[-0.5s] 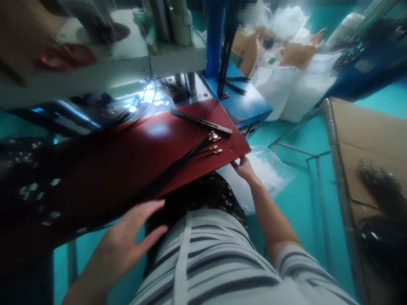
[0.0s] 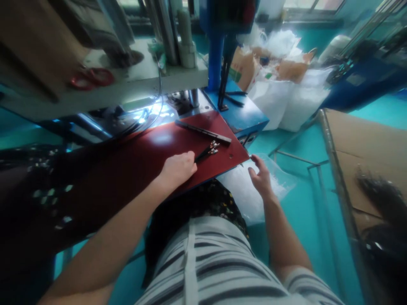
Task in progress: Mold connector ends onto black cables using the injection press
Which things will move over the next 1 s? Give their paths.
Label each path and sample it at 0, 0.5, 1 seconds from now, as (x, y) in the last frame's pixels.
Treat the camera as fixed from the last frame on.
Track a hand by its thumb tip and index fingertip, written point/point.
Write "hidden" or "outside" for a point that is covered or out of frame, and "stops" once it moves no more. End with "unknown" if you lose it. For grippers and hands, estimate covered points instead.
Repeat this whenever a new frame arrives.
left hand: (193, 163)/(190, 163) (199, 167)/(196, 171) (211, 153)/(207, 160)
right hand: (250, 168)/(251, 155) (218, 129)/(204, 119) (195, 143)/(183, 123)

